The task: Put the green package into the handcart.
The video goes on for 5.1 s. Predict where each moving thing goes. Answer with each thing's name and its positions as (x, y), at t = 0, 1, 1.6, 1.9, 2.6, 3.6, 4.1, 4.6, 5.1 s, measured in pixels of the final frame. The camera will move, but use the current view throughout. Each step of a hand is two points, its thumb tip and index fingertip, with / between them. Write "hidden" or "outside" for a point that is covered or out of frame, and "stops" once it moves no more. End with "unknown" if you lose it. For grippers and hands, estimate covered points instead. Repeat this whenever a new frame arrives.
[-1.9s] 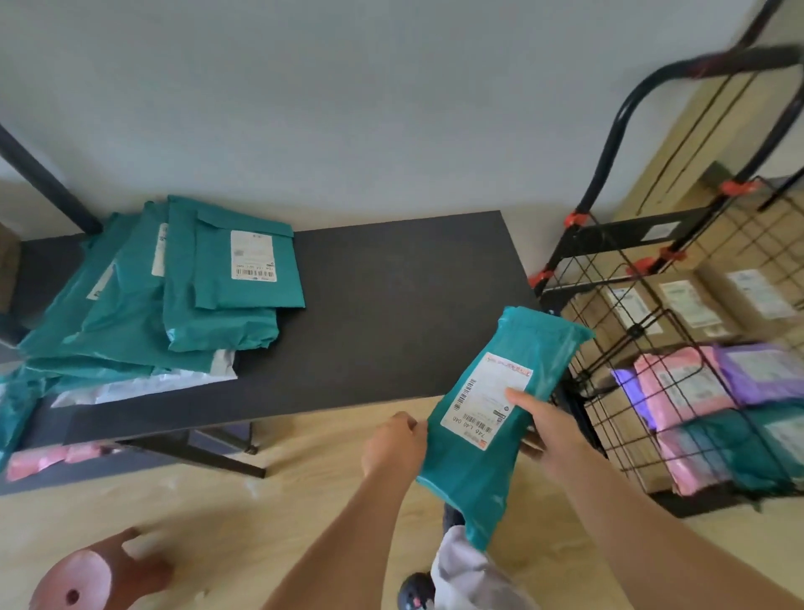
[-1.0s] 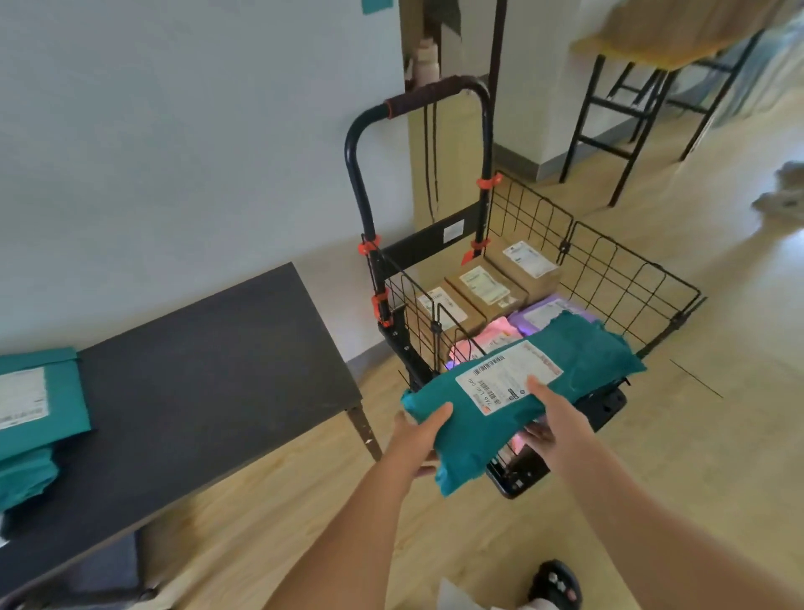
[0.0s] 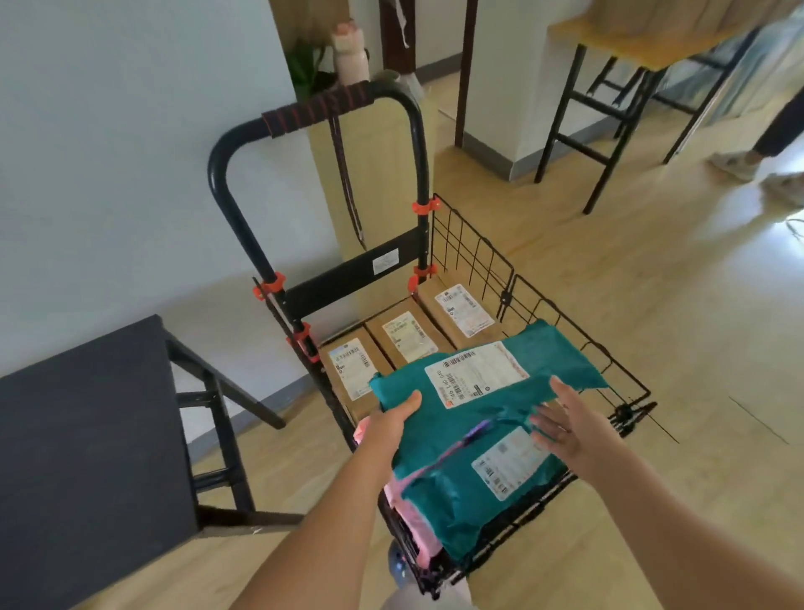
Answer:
green mailer bag with red-marked white label: (484, 387) (455, 409) (446, 412) stops
left hand: (425, 397)/(420, 398) (412, 432)/(375, 422) (433, 448)/(433, 410) (443, 443)/(431, 411) (377, 467)/(353, 437) outside outside outside outside
right hand: (543, 381)/(540, 397) (482, 426)/(459, 404) (498, 426)/(456, 414) (497, 418)/(464, 404) (415, 418)/(404, 415) outside outside outside outside

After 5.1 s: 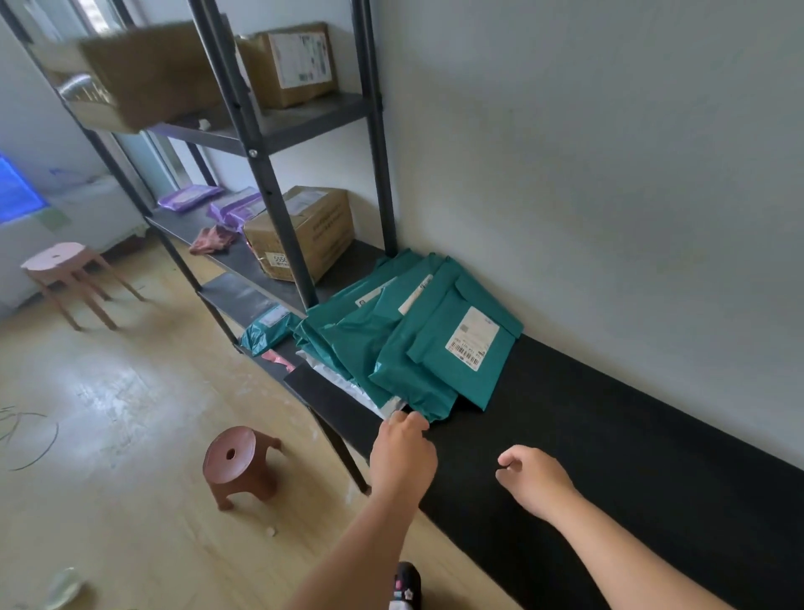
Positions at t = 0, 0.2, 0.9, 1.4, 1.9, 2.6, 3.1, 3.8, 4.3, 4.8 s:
small flat green mailer with folded flap: (466, 342) (466, 342) (466, 342) (477, 347) (503, 384) (669, 601) outside outside outside outside
left hand: (417, 433)/(426, 413) (415, 382)/(425, 366) (442, 336)/(446, 313) (463, 340)/(452, 317) (475, 365)/(478, 347) (625, 562)/(613, 531) outside outside outside outside
right hand: (498, 468)/(496, 456) (495, 426)/(498, 414) (484, 376)/(508, 376) (486, 374)/(503, 386) (505, 397)/(508, 386) outside outside unknown

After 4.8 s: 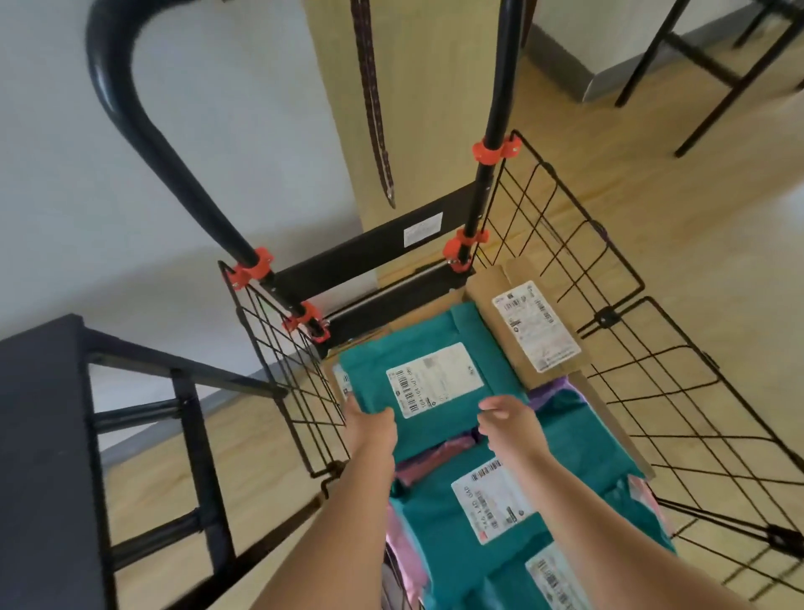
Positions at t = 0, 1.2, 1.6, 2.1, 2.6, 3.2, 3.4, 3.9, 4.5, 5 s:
left hand: (386, 414)/(369, 390) (390, 449)/(377, 406) (399, 476)/(381, 424) outside/(202, 564) outside outside outside outside outside outside
right hand: (493, 419)/(479, 401) (473, 414)/(458, 408) (458, 440)/(439, 424) (306, 563)/(293, 568) outside outside outside outside outside outside

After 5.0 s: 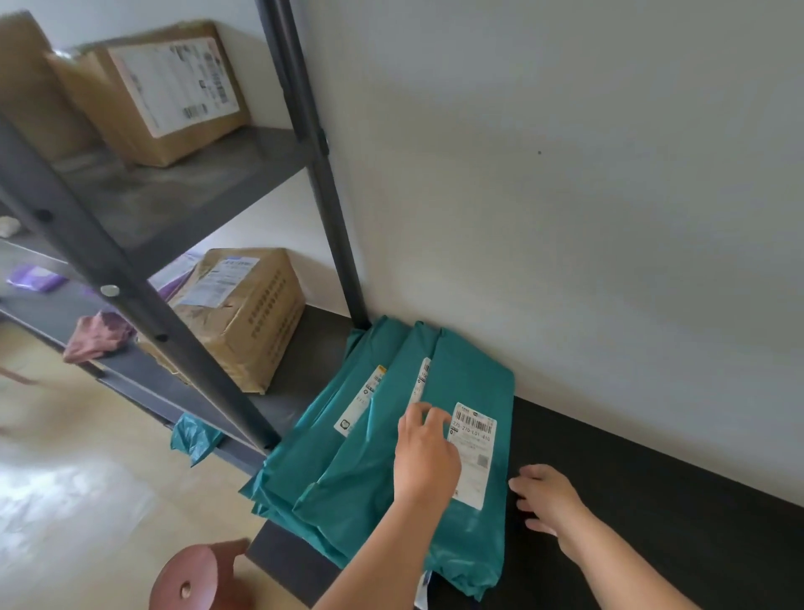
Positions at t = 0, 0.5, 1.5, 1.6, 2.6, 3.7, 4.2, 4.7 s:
large wide green mailer bag: (469, 455) (473, 466) (577, 575) (586, 584) outside hidden hidden hidden
left hand: (437, 433)/(447, 411) (443, 428)/(430, 392) (555, 544)/(551, 528) (564, 551)/(562, 534) outside unknown
right hand: (511, 486)/(520, 472) (506, 475)/(514, 470) (620, 529)/(609, 525) (636, 540)/(622, 532) outside unknown

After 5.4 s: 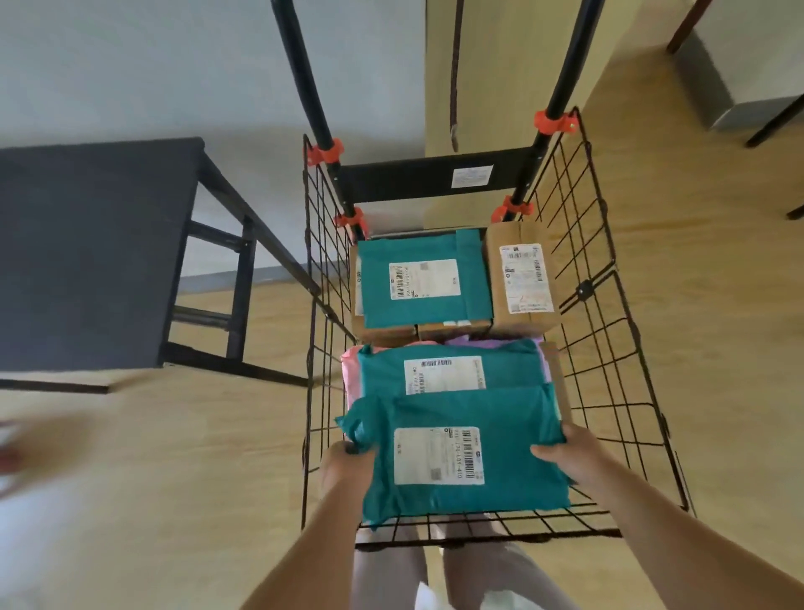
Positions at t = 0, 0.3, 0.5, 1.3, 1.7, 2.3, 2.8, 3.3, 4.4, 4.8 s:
green mailer bag with red-marked white label: (452, 371) (452, 371) (452, 371) (441, 365) (441, 356) stops
left hand: (371, 445)/(366, 450) (373, 468)/(333, 405) (398, 441)/(402, 371) (392, 388)/(370, 363) (406, 403)/(380, 352) (388, 445)/(385, 406) (298, 456)/(297, 396) (80, 587)/(98, 530) outside outside
right hand: (528, 452)/(537, 436) (531, 444)/(546, 432) (530, 450)/(543, 427) (522, 382)/(531, 379) (519, 398)/(526, 363) (474, 399)/(466, 390) (371, 407)/(367, 397) (169, 508)/(171, 513) outside outside

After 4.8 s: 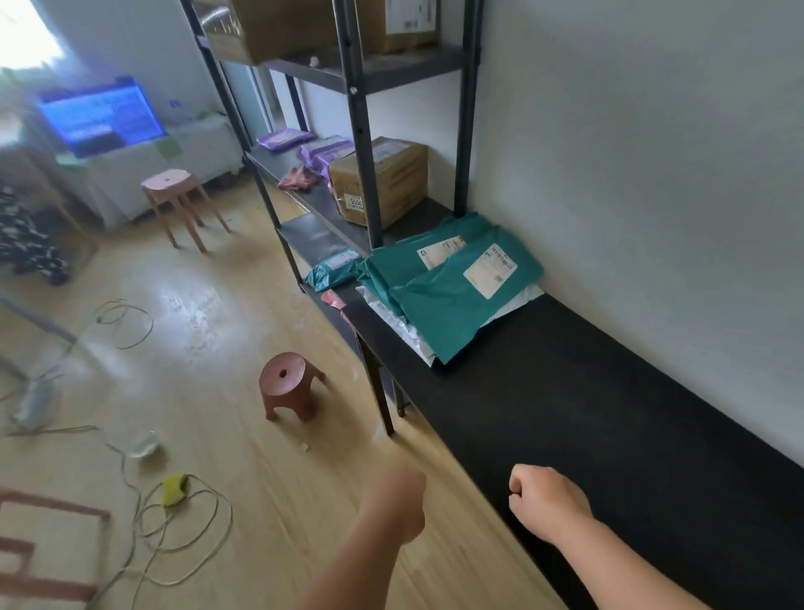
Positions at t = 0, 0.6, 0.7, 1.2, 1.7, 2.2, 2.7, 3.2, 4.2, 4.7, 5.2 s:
long green mailer bag: (471, 289) (471, 289) (471, 289) (471, 289) (476, 304) (497, 320) (559, 413) outside hidden hidden outside
left hand: (406, 499)/(419, 479) (414, 309)/(427, 296) (416, 294)/(429, 280) (450, 268)/(458, 253) (475, 268)/(465, 255) (508, 270)/(498, 276) (554, 374)/(566, 366) outside outside outside outside
right hand: (519, 491)/(511, 491) (481, 348)/(482, 346) (475, 334)/(487, 327) (485, 296)/(513, 310) (501, 305)/(502, 299) (525, 334)/(522, 320) (591, 405)/(601, 402) outside unknown

